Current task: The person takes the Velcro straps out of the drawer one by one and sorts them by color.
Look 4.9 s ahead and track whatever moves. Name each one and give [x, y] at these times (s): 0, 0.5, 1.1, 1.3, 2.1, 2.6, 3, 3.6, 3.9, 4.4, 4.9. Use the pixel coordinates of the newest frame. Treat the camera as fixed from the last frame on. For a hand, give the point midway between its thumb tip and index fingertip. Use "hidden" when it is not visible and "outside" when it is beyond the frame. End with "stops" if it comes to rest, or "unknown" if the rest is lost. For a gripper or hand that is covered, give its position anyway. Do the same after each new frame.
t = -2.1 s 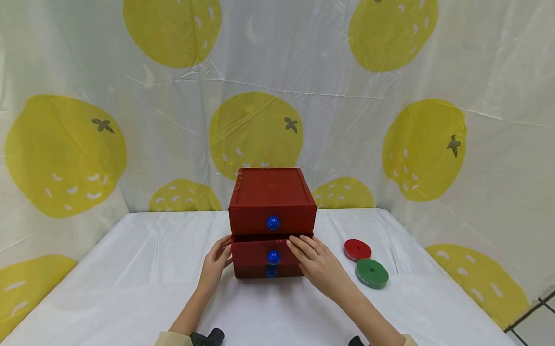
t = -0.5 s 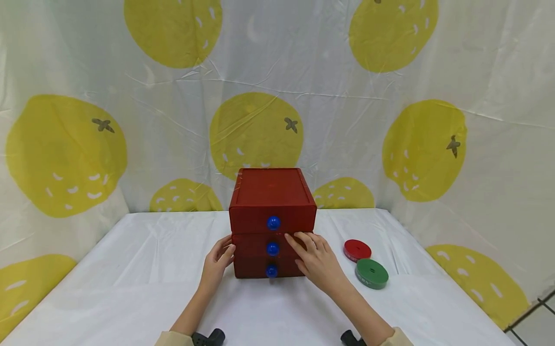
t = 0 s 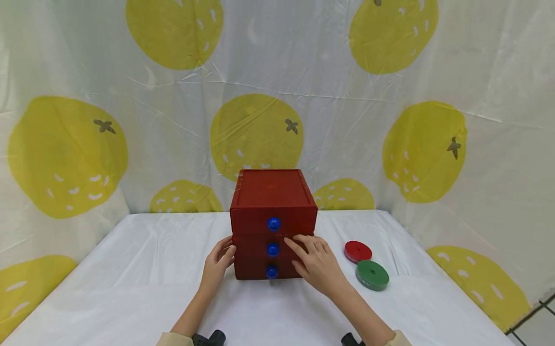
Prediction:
right hand: [295, 254] [288, 266] [282, 279] [278, 283] [274, 282] [277, 281] [277, 281] [277, 282] [276, 281] [276, 284] [277, 294]

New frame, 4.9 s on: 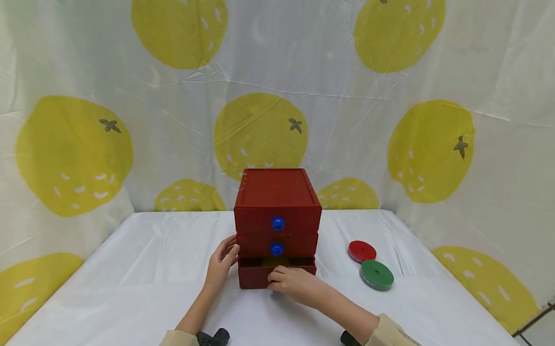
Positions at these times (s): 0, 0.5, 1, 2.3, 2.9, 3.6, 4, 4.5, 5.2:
red drawer with blue knob: [276, 274] [277, 282] [277, 287] [278, 298] stops
yellow Velcro strap roll: [276, 262] [276, 262] [276, 262] [276, 262] [276, 262] [276, 262] [276, 262] [276, 262] [276, 297]
right hand: [281, 293] [282, 307] [282, 323] outside outside [271, 309] [273, 297] [278, 304] [281, 306]

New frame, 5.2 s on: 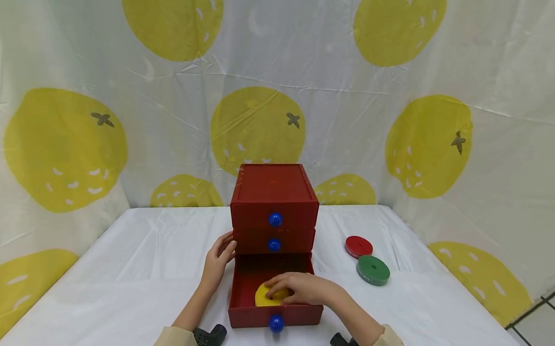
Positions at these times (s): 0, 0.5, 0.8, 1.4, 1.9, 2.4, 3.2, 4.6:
yellow Velcro strap roll: [272, 296] [272, 296] [272, 296] [272, 296] [272, 295] [273, 294] [276, 287] [284, 281]
right hand: [278, 303] [277, 305] [276, 304] [276, 305] [278, 304] [277, 303] [278, 296] [287, 290]

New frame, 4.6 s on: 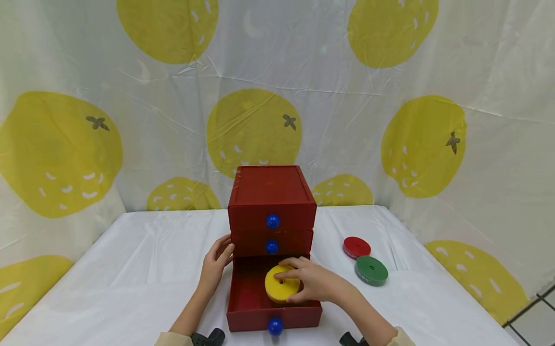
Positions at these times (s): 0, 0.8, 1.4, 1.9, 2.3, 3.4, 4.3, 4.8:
yellow Velcro strap roll: [283, 284] [284, 282] [294, 280] [303, 278] [311, 277] [333, 277] [352, 282] [361, 284]
right hand: [285, 292] [287, 290] [297, 289] [307, 287] [315, 286] [336, 286] [355, 291] [364, 292]

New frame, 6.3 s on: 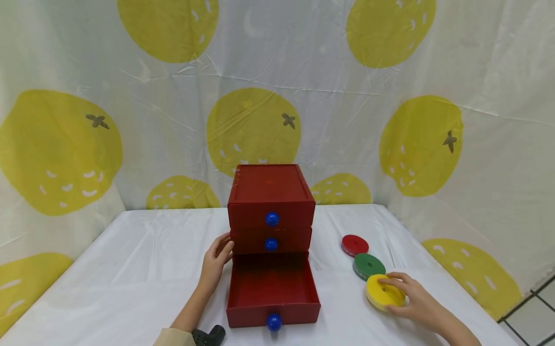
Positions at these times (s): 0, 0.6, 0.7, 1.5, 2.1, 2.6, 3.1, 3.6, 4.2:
right hand: [388, 299] [389, 303] [389, 303] [389, 301] [389, 297] [389, 288] [391, 279] [384, 270] [371, 267]

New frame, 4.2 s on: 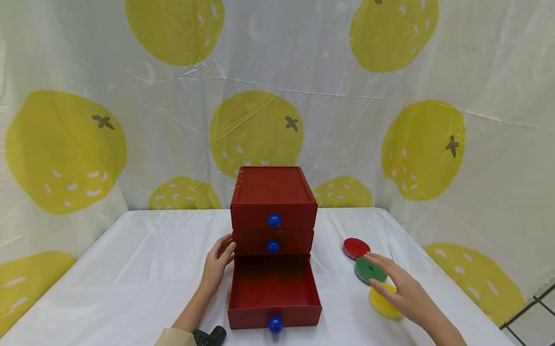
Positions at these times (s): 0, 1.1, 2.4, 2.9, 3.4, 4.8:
right hand: [373, 271] [344, 269] [306, 286] [293, 297] [280, 314] outside

